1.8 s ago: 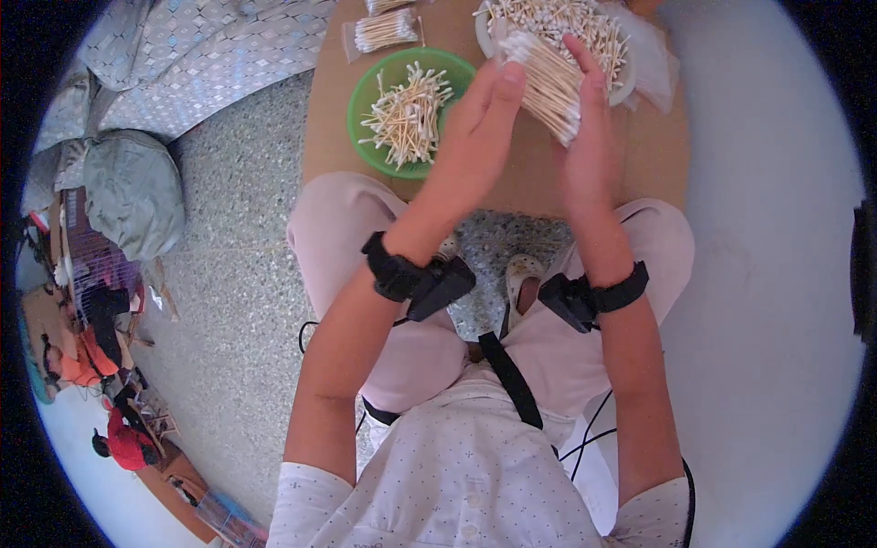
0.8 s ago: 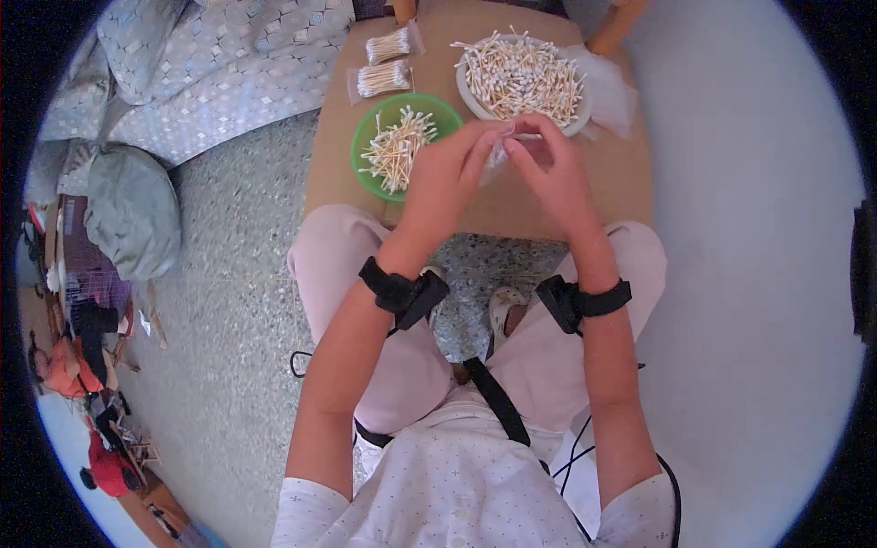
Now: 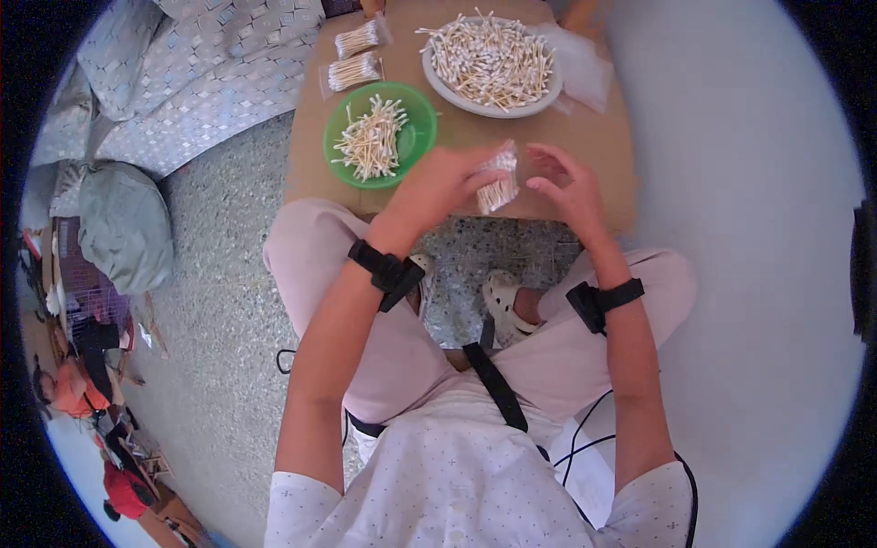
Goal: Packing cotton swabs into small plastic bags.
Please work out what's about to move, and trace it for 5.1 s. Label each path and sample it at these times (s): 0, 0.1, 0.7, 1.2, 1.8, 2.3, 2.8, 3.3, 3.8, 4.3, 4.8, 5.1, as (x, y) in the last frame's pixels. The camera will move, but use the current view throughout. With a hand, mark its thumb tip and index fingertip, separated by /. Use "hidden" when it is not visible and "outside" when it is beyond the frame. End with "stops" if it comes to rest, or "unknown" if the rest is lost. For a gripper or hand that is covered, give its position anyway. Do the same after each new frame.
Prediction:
clear plastic bag of cotton swabs: (497, 181) (502, 171) (510, 177) (507, 170) (511, 163) (511, 157) (515, 127) (510, 105) (433, 123) (374, 134) (423, 147) (423, 147)
left hand: (502, 187)/(506, 157) (501, 183)/(507, 150) (503, 177)/(530, 152) (497, 169)/(519, 147) (506, 145)/(515, 129) (501, 130)/(507, 112) (480, 112)/(475, 96) (453, 99)/(449, 95) (432, 102)/(437, 97) (378, 102)/(377, 94) (420, 116)/(421, 107) (407, 102)/(406, 91)
right hand: (526, 182)/(527, 156) (540, 171)/(536, 155) (554, 163)/(539, 161) (528, 176)/(537, 145) (507, 190)/(520, 150) (491, 195)/(508, 151) (533, 143)/(533, 119) (545, 110)/(533, 98) (442, 124)/(448, 113) (448, 111)/(445, 110) (503, 98)/(505, 83) (508, 84)/(510, 64)

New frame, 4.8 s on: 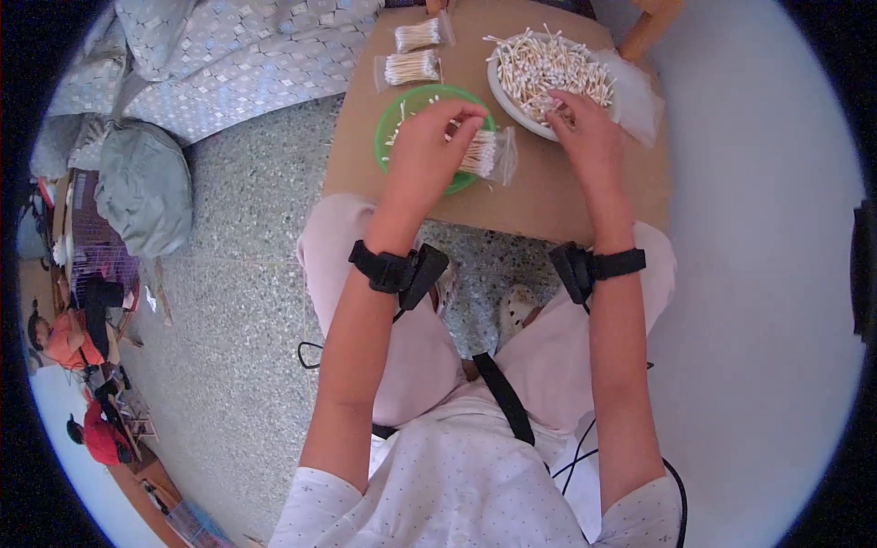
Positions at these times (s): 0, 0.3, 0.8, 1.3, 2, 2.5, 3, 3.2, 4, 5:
wooden cotton swab: hidden hidden (524, 117) (496, 116) (520, 116) (551, 104) (526, 127) (505, 129) hidden hidden
left hand: (477, 123)/(478, 114) (467, 107)/(465, 96) (523, 136)/(519, 135) (491, 110)/(481, 107) (495, 121)/(496, 115) (509, 174)/(516, 101) (507, 177)/(510, 113) (510, 176)/(514, 102) (486, 175)/(518, 108) (469, 170)/(480, 123)
right hand: (554, 116)/(557, 102) (563, 103)/(566, 84) (536, 110)/(532, 97) (509, 144)/(501, 139) (552, 118)/(542, 117) (574, 105)/(567, 94) (546, 114)/(548, 99) (522, 123)/(529, 116) (496, 179)/(501, 164) (488, 167)/(495, 161)

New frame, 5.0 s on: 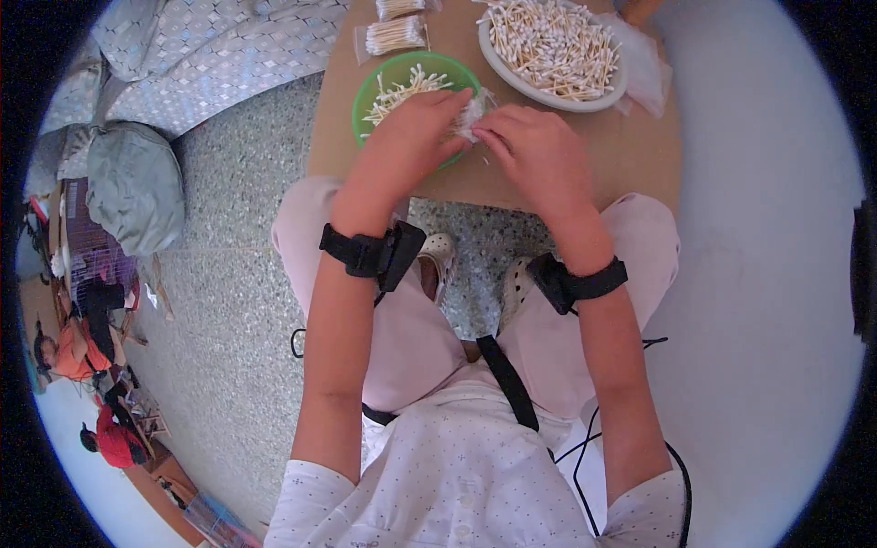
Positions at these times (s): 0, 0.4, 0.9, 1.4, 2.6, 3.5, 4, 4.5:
left hand: (462, 143)/(472, 93) (462, 143)/(471, 95) (404, 50)/(404, 27) (420, 54)/(425, 41) (459, 74)/(456, 55) (467, 80)/(460, 74) (521, 132)/(519, 121) (612, 368)/(640, 346)
right hand: (482, 139)/(489, 132) (479, 133)/(489, 121) (552, 81)/(565, 62) (545, 80)/(551, 75) (565, 70)/(569, 66) (508, 104)/(501, 101) (639, 57)/(630, 48) unknown

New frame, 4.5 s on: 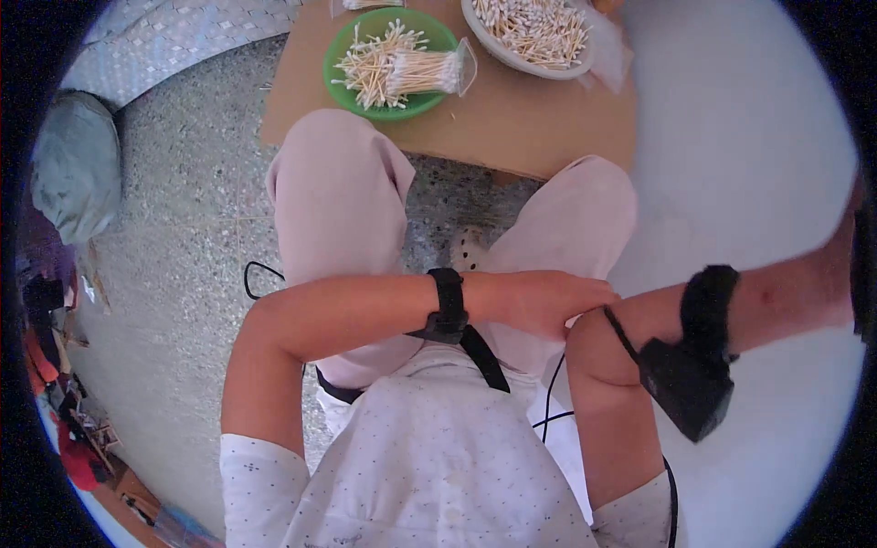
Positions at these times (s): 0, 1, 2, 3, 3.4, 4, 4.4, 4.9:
wooden cotton swab: hidden hidden hidden (497, 78) (547, 76) (550, 64) (513, 45) (528, 59)
left hand: (581, 336)/(608, 313) (529, 394)/(525, 376) (486, 264)/(445, 280) outside (559, 57)/(553, 51) (546, 81)/(535, 70) (524, 40)/(502, 46) (533, 71)/(522, 55)

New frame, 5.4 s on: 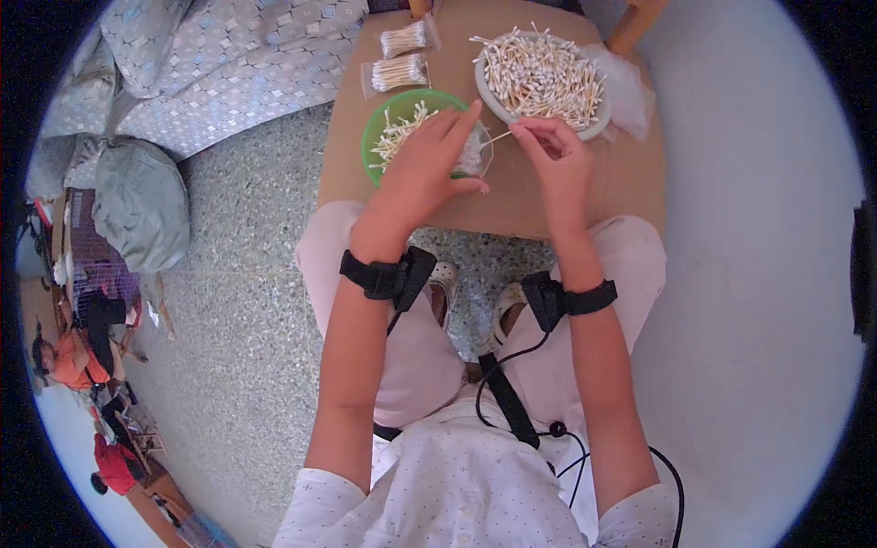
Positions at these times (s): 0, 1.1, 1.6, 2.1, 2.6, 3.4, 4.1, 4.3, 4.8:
clear plastic bag of cotton swabs: (466, 151) (463, 154) (446, 150) stops
wooden cotton swab: hidden hidden hidden hidden hidden hidden (533, 138) (536, 117) (514, 129)
left hand: (478, 180)/(486, 107) (465, 171)/(483, 116) (442, 97)/(440, 82) (426, 85)/(448, 86) (460, 106)/(466, 100) (478, 118)/(480, 110) (525, 149)/(518, 138) (518, 130)/(515, 123) (512, 127)/(506, 126)
right hand: (517, 132)/(520, 126) (477, 167)/(470, 156) (553, 120)/(568, 100) (543, 114)/(547, 109) (563, 107)/(568, 100) (575, 101)/(578, 95) (534, 142)/(530, 136) (544, 123)/(539, 118) (523, 151)/(517, 150)

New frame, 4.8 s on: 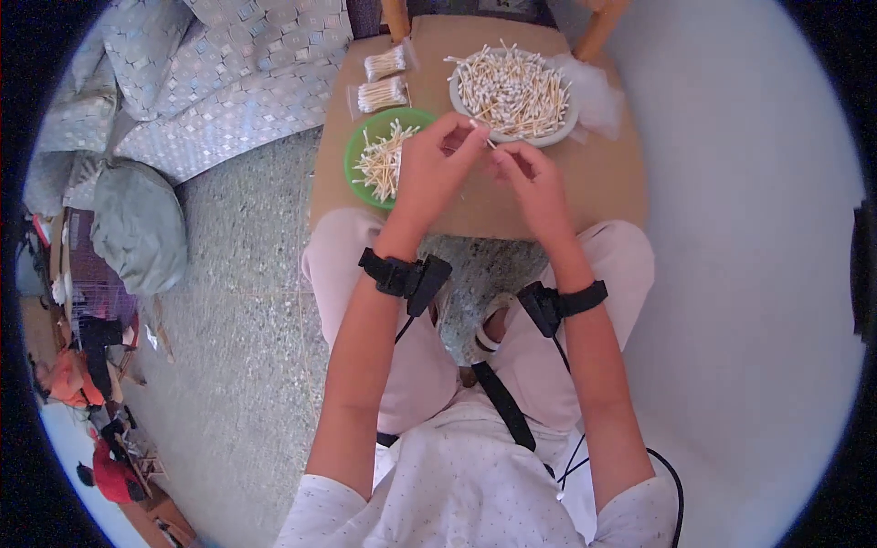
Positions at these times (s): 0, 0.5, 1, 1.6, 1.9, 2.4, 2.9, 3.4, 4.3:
clear plastic bag of cotton swabs: (420, 160) (420, 160) (420, 160) (420, 160) (420, 160) (439, 157) (440, 168) stops
wooden cotton swab: (486, 138) (531, 186) (527, 192) (487, 175) (473, 162) (496, 158) (469, 160) (458, 165) (446, 176)
left hand: (483, 136)/(479, 136) (522, 197)/(518, 189) (503, 204)/(502, 190) (469, 193)/(466, 185) (465, 189)/(453, 184) (462, 187)/(452, 129) (449, 199)/(457, 142) (442, 195)/(454, 144) (441, 193)/(452, 145)
right hand: (497, 159)/(492, 159) (546, 186)/(543, 181) (549, 202)/(542, 193) (504, 174)/(498, 166) (484, 155)/(473, 142) (512, 157)/(508, 149) (482, 161)/(480, 152) (468, 164)/(465, 158) (451, 184)/(451, 174)

